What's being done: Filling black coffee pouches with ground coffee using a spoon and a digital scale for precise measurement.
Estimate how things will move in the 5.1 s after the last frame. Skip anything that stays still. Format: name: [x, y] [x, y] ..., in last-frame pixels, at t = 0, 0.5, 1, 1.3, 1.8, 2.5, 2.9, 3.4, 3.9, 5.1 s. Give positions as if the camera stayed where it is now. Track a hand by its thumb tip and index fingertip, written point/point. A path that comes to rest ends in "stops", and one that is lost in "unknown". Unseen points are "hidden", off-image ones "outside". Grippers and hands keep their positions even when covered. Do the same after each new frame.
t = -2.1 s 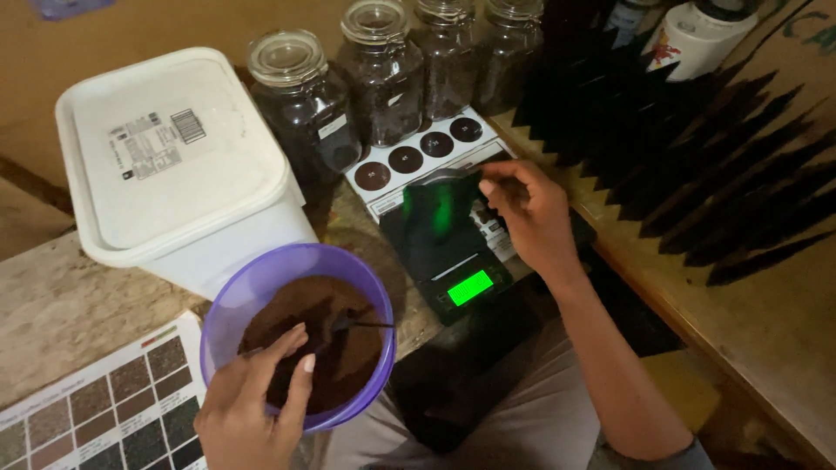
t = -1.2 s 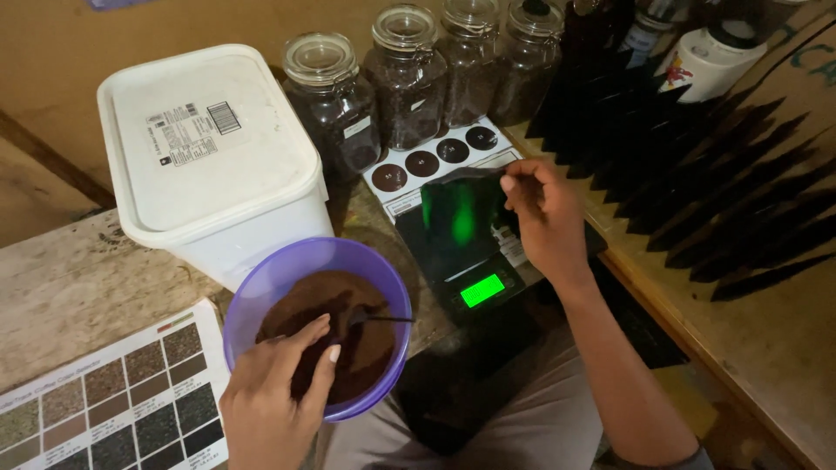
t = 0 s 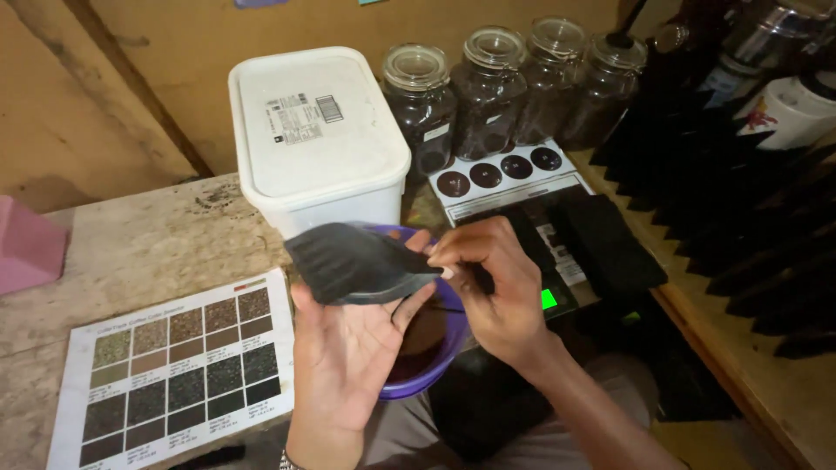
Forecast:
black coffee pouch: [355, 264] [268, 270] [257, 273] [257, 274] [242, 277] [290, 271] [320, 278] [327, 282] [390, 271] [527, 187]
small black spoon: [441, 308] [424, 307] [411, 287] [401, 299] [407, 296] [438, 273] [411, 269] [444, 296] [460, 297] [460, 297]
left hand: [298, 285]/[388, 229] [297, 291]/[300, 254] [285, 291]/[285, 258] [282, 290]/[276, 253] [275, 292]/[278, 292] [331, 279]/[306, 302] [352, 286]/[335, 291] [328, 299]/[346, 280] [366, 277]/[408, 273] [402, 311]/[371, 261]
right hand: [444, 260]/[437, 261] [444, 319]/[436, 305] [431, 281]/[438, 302] [415, 284]/[429, 314] [418, 304]/[418, 301] [457, 284]/[453, 274] [407, 282]/[405, 266] [450, 295]/[449, 296] [457, 270]/[450, 263] [598, 167]/[602, 165]

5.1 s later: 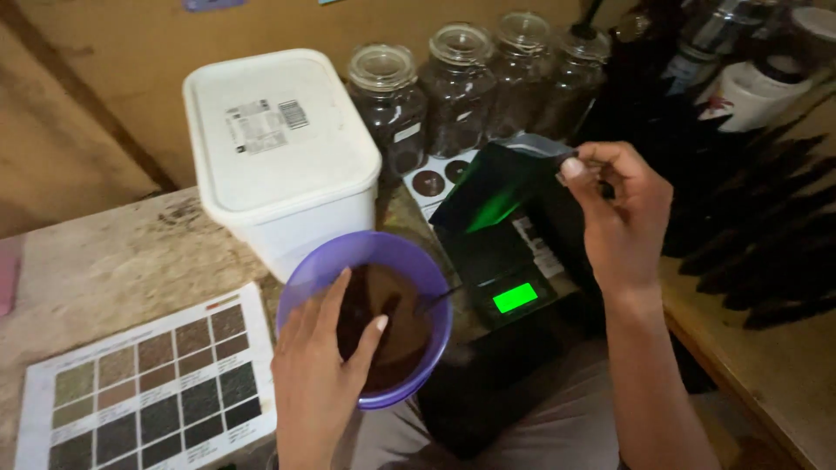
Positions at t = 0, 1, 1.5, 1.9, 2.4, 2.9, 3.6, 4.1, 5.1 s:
black coffee pouch: [499, 185] [507, 205] [509, 205] [508, 205] [507, 206] [507, 206] [507, 206] [507, 207] [541, 272]
black coffee pouch: [568, 228] [568, 228] [568, 228] [568, 228] [568, 228] [572, 221] [576, 214] [598, 230] [598, 230]
left hand: [381, 320]/[346, 270] [385, 319]/[362, 283] [388, 319]/[366, 282] [387, 320]/[368, 285] [386, 318]/[372, 286] [385, 320]/[373, 290] [386, 322]/[374, 292] [385, 329]/[369, 285] [548, 246]/[535, 244]
right hand: [567, 162]/[571, 160] [550, 194]/[553, 188] [562, 195]/[555, 182] [560, 202]/[554, 191] [573, 218]/[585, 201] [561, 269]/[604, 201] [567, 215]/[583, 188] [528, 196]/[530, 181] [591, 253]/[586, 247]

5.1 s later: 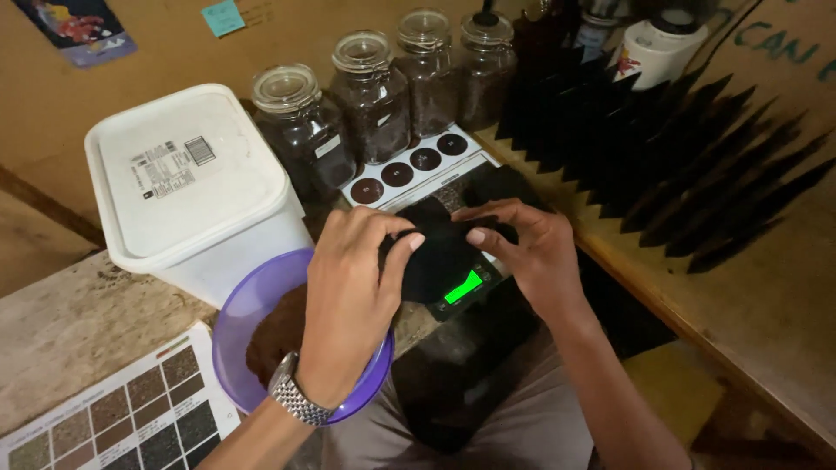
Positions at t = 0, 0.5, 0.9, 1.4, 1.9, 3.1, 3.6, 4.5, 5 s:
black coffee pouch: [441, 258] [464, 275] [498, 287] [560, 291] [626, 291] outside outside outside outside
left hand: [415, 235]/[410, 235] [446, 267]/[434, 275] [489, 284]/[484, 279] [551, 278]/[547, 275] [615, 286]/[609, 283] [827, 312]/[820, 295] [833, 327]/[818, 290] outside/[832, 242] outside/[834, 232]
right hand: [467, 232]/[464, 228] [487, 251]/[484, 241] [511, 276]/[514, 272] [584, 271]/[583, 265] [648, 281]/[642, 271] [729, 321]/[802, 303] [762, 321]/[802, 292] [815, 277]/outside [803, 240]/outside

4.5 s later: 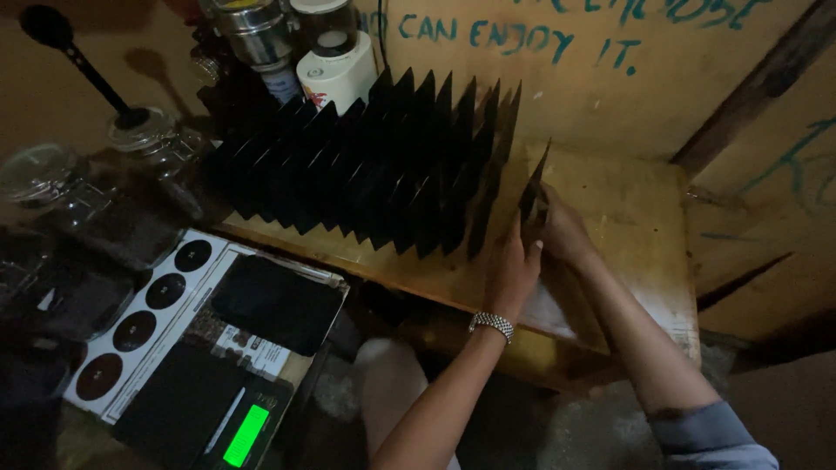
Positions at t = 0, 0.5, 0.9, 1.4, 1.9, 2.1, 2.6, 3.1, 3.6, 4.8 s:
black coffee pouch: [533, 192] [534, 159] [532, 142] [531, 126] [524, 127] [509, 135] [435, 189] stops
black coffee pouch: [277, 303] [277, 303] [277, 303] [277, 303] [277, 303] [277, 303] [277, 303] [277, 303] [262, 289] [218, 391]
left hand: [538, 238]/[518, 209] [546, 220]/[522, 192] [555, 203]/[537, 175] [570, 159]/[545, 123] [607, 206]/[595, 181] [602, 265]/[599, 232] [356, 359]/[367, 328] [164, 465]/[156, 426] [175, 466]/[176, 425] outside/[54, 444]
right hand: [538, 228]/[534, 181] [520, 196]/[531, 162] [528, 181]/[535, 149] [528, 158]/[534, 128] [513, 172]/[517, 131] [503, 181]/[520, 131] [559, 166]/[588, 126] [230, 353]/[239, 286] [234, 362]/[250, 261] outside/[190, 383]

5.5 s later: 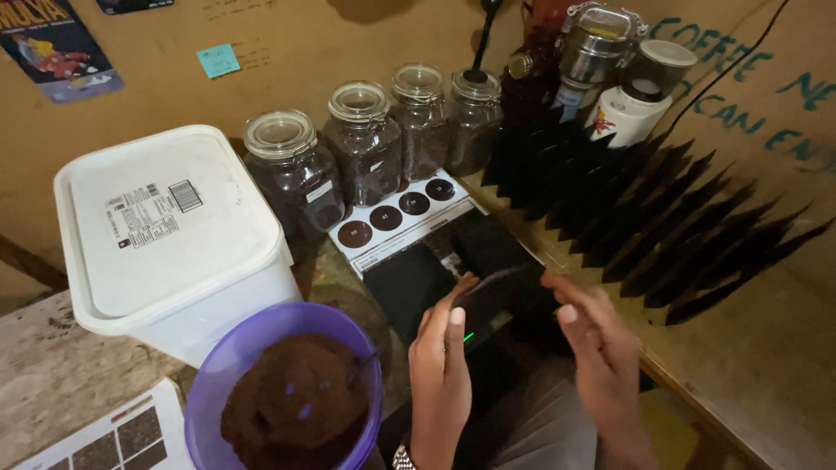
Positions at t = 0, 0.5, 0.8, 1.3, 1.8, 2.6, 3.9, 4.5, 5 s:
black coffee pouch: [504, 300] [519, 307] [513, 330] [498, 299] [456, 304] [514, 282] [356, 345] [305, 362] [279, 359]
left hand: [455, 306]/[472, 277] [479, 329]/[502, 304] [490, 342]/[515, 323] [463, 351]/[441, 307] [485, 331]/[424, 304] [393, 363]/[404, 321] [244, 434]/[265, 414] [164, 463]/outside [163, 466]/[159, 453]
right hand: [564, 310]/[548, 278] [565, 303]/[557, 277] [535, 337]/[531, 311] [555, 323]/[545, 315] [520, 336]/[519, 341] [574, 281]/[571, 283] [386, 302]/[375, 309] [346, 329]/[348, 343] [317, 349]/[336, 364]

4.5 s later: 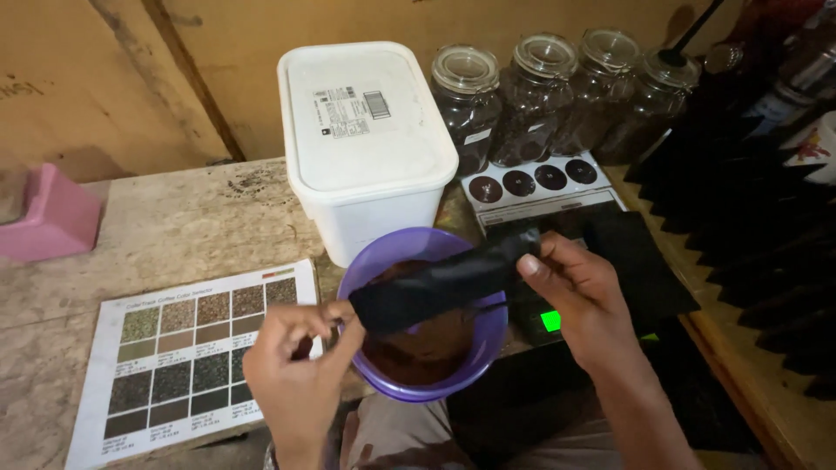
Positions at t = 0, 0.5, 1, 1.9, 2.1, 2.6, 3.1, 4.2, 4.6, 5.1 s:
black coffee pouch: [444, 283] [419, 276] [420, 291] [339, 263] [336, 258] [336, 248] [334, 250] [318, 260] [307, 255] [299, 265]
small black spoon: [489, 307] [489, 307] [489, 307] [489, 307] [489, 307] [465, 300] [453, 330] [431, 336] [434, 324] [469, 301]
left hand: [351, 317]/[326, 333] [352, 318]/[347, 307] [336, 322]/[338, 330] [408, 302]/[339, 235] [408, 295]/[341, 234] [407, 282]/[334, 223] [404, 288]/[337, 227] [376, 288]/[332, 235] [362, 278]/[330, 235] [347, 271]/[333, 256]
right hand: [526, 262]/[520, 276] [497, 270]/[506, 290] [501, 292]/[532, 318] [482, 307]/[469, 287] [497, 307]/[511, 266] [468, 305]/[475, 287] [460, 333]/[468, 325] [438, 343]/[450, 345] [458, 328]/[472, 325] [513, 310]/[526, 312]

